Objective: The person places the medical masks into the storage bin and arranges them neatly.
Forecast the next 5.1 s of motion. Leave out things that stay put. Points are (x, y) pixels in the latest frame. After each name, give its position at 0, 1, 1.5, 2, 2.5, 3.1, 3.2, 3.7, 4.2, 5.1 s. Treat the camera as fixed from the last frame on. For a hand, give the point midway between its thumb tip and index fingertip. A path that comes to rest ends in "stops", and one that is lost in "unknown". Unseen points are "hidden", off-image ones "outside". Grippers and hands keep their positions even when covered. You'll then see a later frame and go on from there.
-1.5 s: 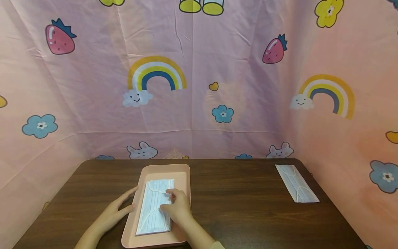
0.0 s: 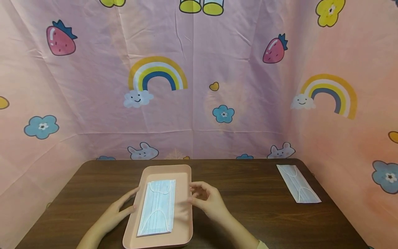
right hand: (182, 192) (228, 189) (250, 191) (266, 188) (281, 184) (292, 182) (293, 181) (297, 182) stops

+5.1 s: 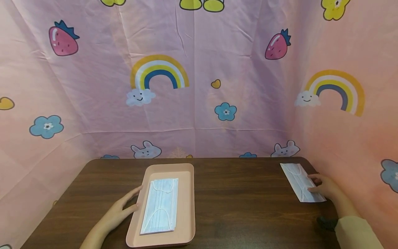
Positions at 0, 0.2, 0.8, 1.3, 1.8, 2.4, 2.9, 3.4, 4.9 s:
light blue medical mask: (302, 183) (302, 183) (302, 183) (300, 182) (295, 181) (288, 179) (279, 178) (267, 179) (212, 180)
right hand: (302, 183) (302, 183) (300, 183) (299, 183) (293, 179) (287, 177) (277, 176) (265, 177) (210, 177)

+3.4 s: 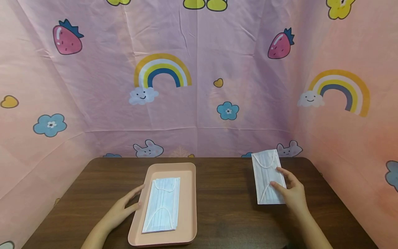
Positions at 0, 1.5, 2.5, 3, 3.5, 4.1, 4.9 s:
light blue medical mask: (269, 177) (215, 178) (180, 187) (169, 193) (164, 196) (162, 201) (162, 204)
right hand: (267, 175) (213, 176) (178, 184) (167, 188) (161, 190) (159, 195) (161, 197)

